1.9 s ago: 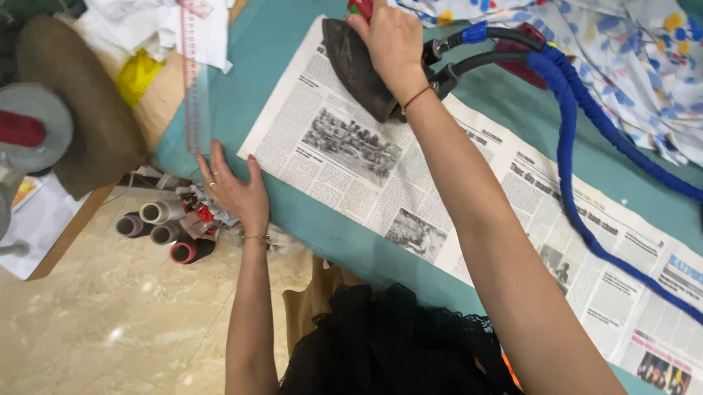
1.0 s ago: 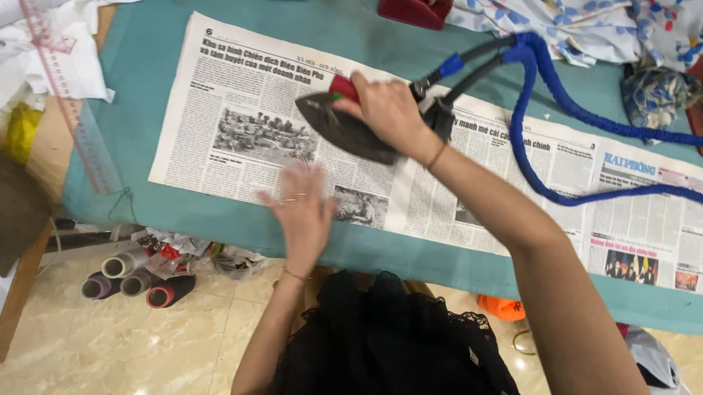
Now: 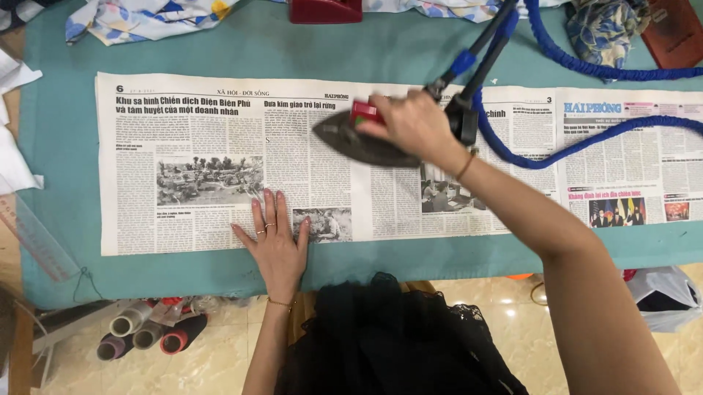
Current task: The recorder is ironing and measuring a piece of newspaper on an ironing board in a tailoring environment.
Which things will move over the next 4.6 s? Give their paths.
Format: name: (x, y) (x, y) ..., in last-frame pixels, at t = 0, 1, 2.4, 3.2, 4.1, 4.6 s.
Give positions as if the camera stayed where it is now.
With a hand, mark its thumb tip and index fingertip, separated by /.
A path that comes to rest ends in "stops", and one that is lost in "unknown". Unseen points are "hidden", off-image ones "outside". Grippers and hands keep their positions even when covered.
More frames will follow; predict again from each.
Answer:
steam iron with red handle: (373, 132) (493, 206) outside outside stops
left hand: (307, 219)/(278, 192) (362, 205)/(332, 184) (399, 219)/(373, 197) (369, 196)/(339, 174) (123, 181)/(55, 188) (78, 188)/(77, 186)
right hand: (358, 131)/(381, 106) (477, 203)/(489, 179) outside (529, 165)/(533, 136) (498, 171)/(512, 147) (493, 171)/(509, 148)

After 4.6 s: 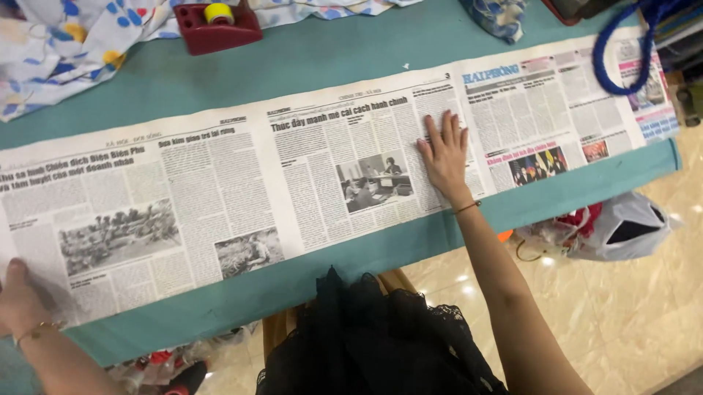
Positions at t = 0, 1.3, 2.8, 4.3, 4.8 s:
right hand: (420, 143)/(429, 117) (407, 276)/(389, 271) (507, 314)/(479, 315) unknown

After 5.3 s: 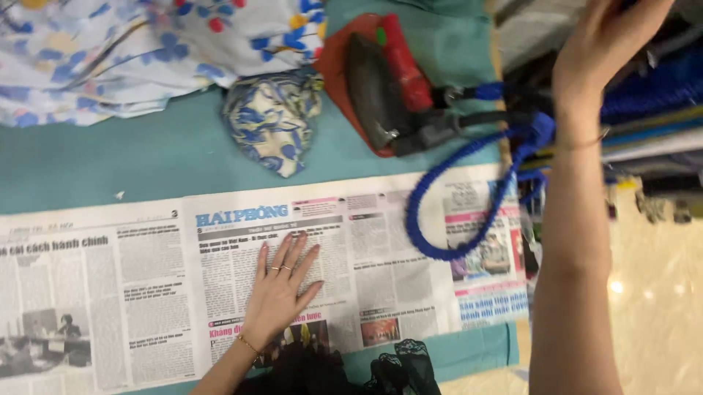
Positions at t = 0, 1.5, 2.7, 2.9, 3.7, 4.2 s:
blue ballpoint pen: hidden (386, 235) outside outside outside outside
left hand: (321, 284)/(316, 246) (282, 284)/(275, 256) outside outside outside outside
right hand: outside (374, 217)/(363, 203) outside outside outside outside

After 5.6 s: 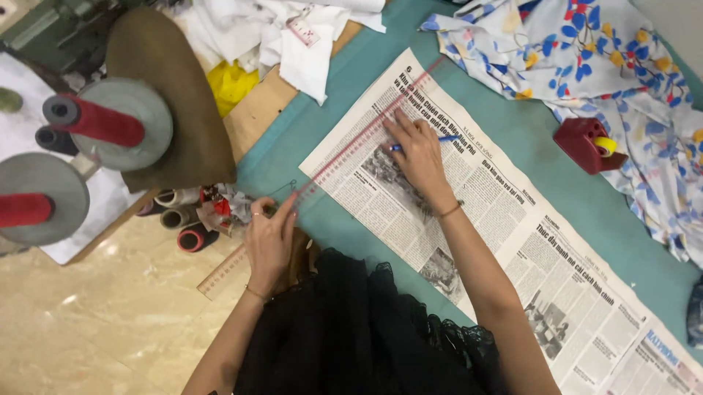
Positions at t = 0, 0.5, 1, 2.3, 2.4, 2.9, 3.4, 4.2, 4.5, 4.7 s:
clear ruler with red markings: (327, 173) (312, 171) (308, 178) stops
blue ballpoint pen: (426, 143) (408, 136) (412, 139) (406, 139) (406, 139) (406, 139) (407, 139) (369, 150) (338, 158) (339, 158)
left hand: (292, 215)/(292, 194) (298, 215)/(299, 193) (287, 224)/(301, 197) (368, 204)/(342, 167) stops
right hand: (387, 149)/(387, 121) (373, 140)/(373, 117) (379, 139)/(381, 118) (367, 144)/(368, 123) (368, 144)/(368, 123) (371, 143)/(369, 124) (372, 144)/(370, 124) (379, 133)/(362, 124) (334, 158)/(336, 155) (335, 155)/(338, 156)

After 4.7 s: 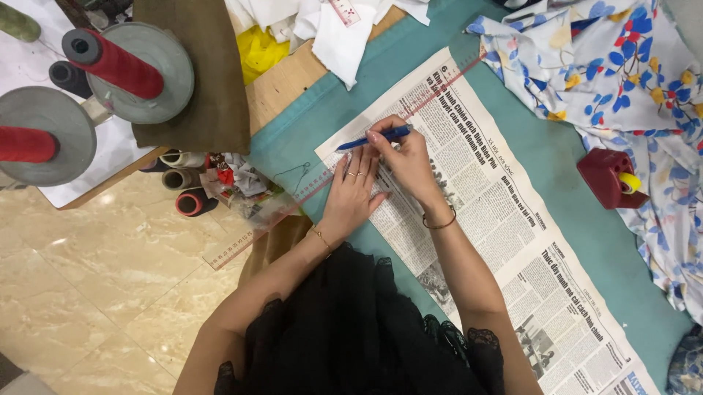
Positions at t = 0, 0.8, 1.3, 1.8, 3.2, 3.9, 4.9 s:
clear ruler with red markings: (343, 156) (343, 151) (346, 160) (347, 158) (345, 155) (385, 192) (503, 245)
blue ballpoint pen: (372, 139) (342, 135) (451, 60) (472, 42) (391, 102) (423, 181) (518, 270)
left hand: (386, 195)/(372, 153) (389, 203)/(372, 163) (397, 214)/(376, 154) (397, 216)/(375, 155) (394, 214)/(371, 155) (308, 232)/(296, 214) outside
right hand: (370, 135)/(372, 137) (329, 134)/(341, 135) (443, 50)/(449, 57) (460, 34)/(473, 39) (376, 97)/(387, 100) (378, 207)/(384, 178) (494, 246)/(516, 236)

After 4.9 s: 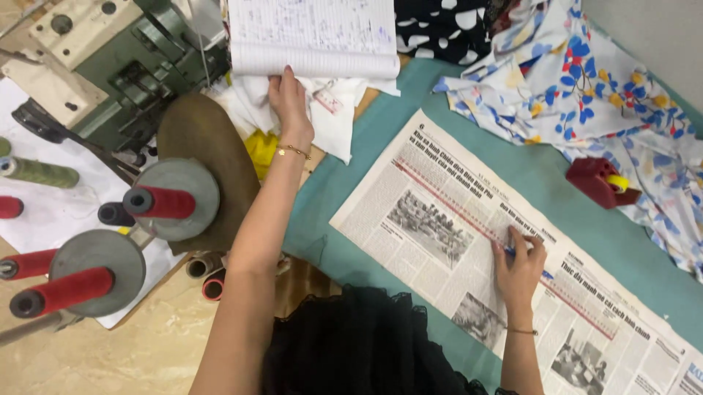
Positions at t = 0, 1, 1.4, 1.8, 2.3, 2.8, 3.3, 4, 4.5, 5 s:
clear ruler with red markings: (503, 241) (499, 246) (498, 247) (497, 250) (499, 257) (482, 246) (487, 254) (489, 261) stops
blue ballpoint pen: (525, 261) (523, 267) (522, 270) (519, 275) (522, 276) (497, 252) (497, 248) (573, 294) (639, 335) hidden
open lined notebook: (313, 27) (317, 6) outside outside (478, 15) (469, 16) stops
white measuring tape: hidden hidden hidden hidden hidden hidden hidden (373, 126) (466, 176) (504, 296)
left hand: (287, 70)/(286, 66) (332, 51)/(311, 50) (324, 47)/(304, 29) outside (426, 3)/outside outside (246, 4)/outside (441, 190)/(476, 190) (311, 46)/(319, 45) (305, 19)/(311, 14)
right hand: (495, 245)/(511, 229) (492, 249)/(509, 236) (489, 253)/(506, 240) (487, 256)/(505, 243) (487, 255)/(504, 245) (469, 236)/(481, 224) (470, 233)/(482, 220) (424, 205)/(431, 169) (656, 319)/(643, 317) outside

